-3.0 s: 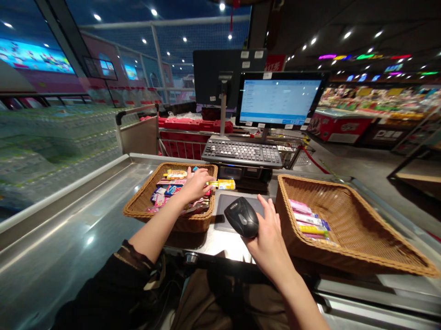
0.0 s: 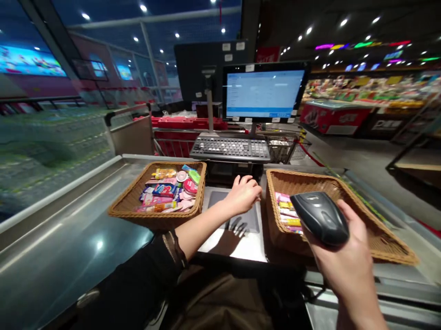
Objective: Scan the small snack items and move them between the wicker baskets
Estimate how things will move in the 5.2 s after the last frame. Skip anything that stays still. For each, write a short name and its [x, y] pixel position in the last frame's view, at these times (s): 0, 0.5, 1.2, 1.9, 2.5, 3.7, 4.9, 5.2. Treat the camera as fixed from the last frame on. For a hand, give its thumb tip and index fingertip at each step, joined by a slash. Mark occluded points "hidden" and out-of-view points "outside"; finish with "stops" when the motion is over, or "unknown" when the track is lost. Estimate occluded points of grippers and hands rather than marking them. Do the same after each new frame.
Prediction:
black handheld barcode scanner: [320, 217] [248, 207] [241, 206] [244, 208] [234, 213] [284, 217] [409, 261] [401, 253]
small pink and white lollipop packet: hidden hidden [188, 195] [202, 192] [218, 188] [252, 187] [295, 208] [298, 213]
left hand: [258, 199]/[259, 196] [185, 200]/[187, 199] [185, 197]/[185, 195] [187, 197]/[193, 192] [205, 185]/[214, 180] [243, 188]/[252, 181] [293, 219]/[294, 207] [300, 211]/[304, 206]
right hand: [303, 225]/[331, 203] [243, 217]/[246, 205] [238, 218]/[242, 200] [242, 218]/[245, 202] [238, 224]/[236, 206] [286, 230]/[289, 209] [388, 259]/[428, 249] [381, 252]/[429, 241]

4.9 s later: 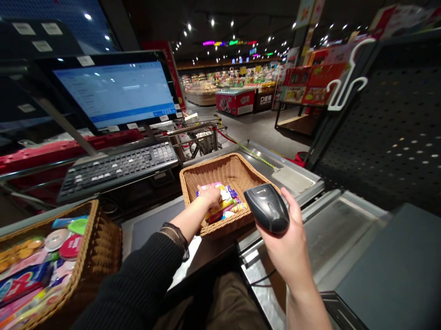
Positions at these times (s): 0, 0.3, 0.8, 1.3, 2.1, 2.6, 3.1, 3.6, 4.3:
black handheld barcode scanner: [267, 208] [260, 207] [195, 220] [108, 273] [114, 270] [120, 266] [119, 265] [120, 273] [138, 263]
small pink and white lollipop packet: hidden hidden hidden hidden hidden [78, 250] [93, 237] [114, 227] [125, 221]
left hand: [220, 206]/[217, 196] [218, 199]/[221, 191] [136, 236]/[138, 222] [31, 311]/[39, 299] unknown
right hand: [258, 215]/[272, 192] [251, 214]/[269, 188] [187, 236]/[193, 210] [108, 287]/[109, 267] [116, 284]/[114, 264] [122, 280]/[120, 261] [123, 280]/[120, 259] [134, 280]/[122, 257] [152, 271]/[139, 249]

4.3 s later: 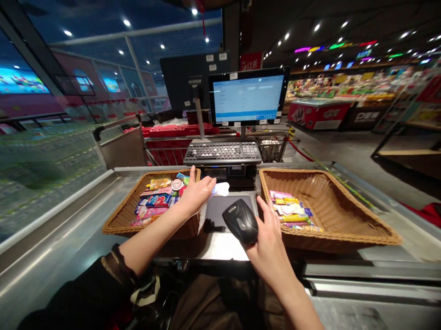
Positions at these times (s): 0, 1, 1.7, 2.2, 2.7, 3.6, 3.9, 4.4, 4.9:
black handheld barcode scanner: [240, 221] [255, 224] [383, 237] [375, 237] [365, 232] [250, 208] [233, 208] [227, 212] [239, 205]
small pink and white lollipop packet: [220, 189] [230, 186] [287, 187] [276, 192] [282, 194] [282, 194] [282, 194] [282, 194] hidden
green candy container: [187, 181] [187, 181] [187, 181] [187, 181] [187, 181] [187, 181] [192, 187] [188, 189] [199, 187]
left hand: [207, 187]/[215, 185] [222, 185]/[226, 182] [282, 190]/[281, 185] [271, 193]/[270, 189] [282, 192]/[282, 188] [197, 205]/[197, 199] [185, 190]/[193, 183] [175, 190]/[185, 190] [185, 193]/[194, 186]
right hand: [250, 232]/[242, 212] [263, 234]/[257, 214] [367, 237]/[383, 227] [366, 240]/[369, 232] [353, 234]/[361, 224] [248, 218]/[250, 205] [233, 219]/[232, 208] [230, 221]/[227, 209] [245, 218]/[238, 206]

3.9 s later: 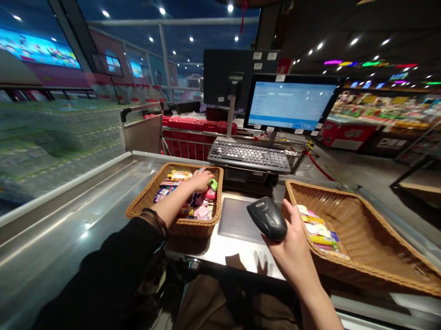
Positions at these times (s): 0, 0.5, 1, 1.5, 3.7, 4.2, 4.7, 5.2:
black handheld barcode scanner: [267, 218] [259, 221] [275, 217] [287, 219] outside [397, 222] [336, 211] [324, 213]
green candy container: [213, 184] [209, 186] [227, 187] [256, 196] [321, 223] stops
round red candy tin: [210, 194] [210, 194] [210, 194] [210, 194] [210, 194] [210, 194] [212, 191] [211, 183]
left hand: [206, 187]/[214, 181] [196, 185]/[205, 186] [212, 191]/[221, 185] [241, 198]/[249, 195] [310, 227]/[310, 225] [272, 197]/[271, 193] [213, 198]/[209, 190] [214, 193]/[207, 177]
right hand: [267, 231]/[266, 218] [262, 232]/[259, 218] [282, 233]/[274, 217] [297, 237]/[289, 221] outside [395, 237]/[392, 223] [335, 224]/[334, 217] [324, 226]/[321, 216]

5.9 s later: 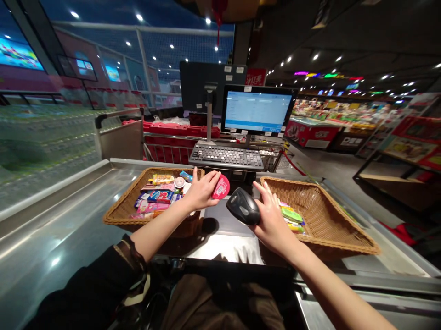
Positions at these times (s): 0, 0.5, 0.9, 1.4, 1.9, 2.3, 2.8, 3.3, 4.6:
black handheld barcode scanner: [243, 206] [242, 209] [242, 209] [244, 210] [303, 201] [372, 218] [384, 229] [370, 222] [244, 196]
round red candy tin: [220, 187] [220, 187] [220, 188] [222, 188] [258, 191] [295, 195] [289, 201] stops
left hand: [217, 198]/[222, 174] [217, 200]/[222, 174] [218, 200]/[223, 175] [219, 200]/[224, 175] [251, 201]/[261, 176] [294, 206]/[295, 187] [294, 207]/[286, 196] [295, 197]/[288, 189] [179, 192]/[184, 181]
right hand: [252, 219]/[245, 206] [252, 222]/[245, 209] [254, 221]/[246, 210] [254, 223]/[246, 210] [304, 216]/[302, 201] [365, 231]/[369, 219] [376, 237]/[378, 227] [364, 230]/[365, 222] [247, 209]/[242, 194]

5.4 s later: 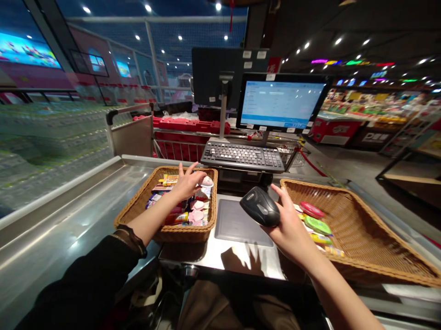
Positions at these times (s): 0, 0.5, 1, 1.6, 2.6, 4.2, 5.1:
black handheld barcode scanner: [260, 206] [258, 212] [267, 215] [427, 243] outside [369, 241] [346, 230]
small round white-lidded cup: [206, 182] [231, 185] [240, 186] [333, 206] [357, 245] hidden hidden
flat white and orange candy box: [205, 192] [205, 192] [205, 192] [205, 192] hidden hidden [261, 183]
left hand: [197, 186]/[207, 178] [223, 183]/[230, 182] [232, 183]/[238, 183] [305, 200]/[316, 201] [336, 240]/[348, 234] unknown
right hand: [263, 220]/[258, 207] [267, 227]/[259, 211] [278, 230]/[270, 216] [409, 254]/[415, 241] outside [350, 245]/[374, 225] [336, 239]/[339, 228]

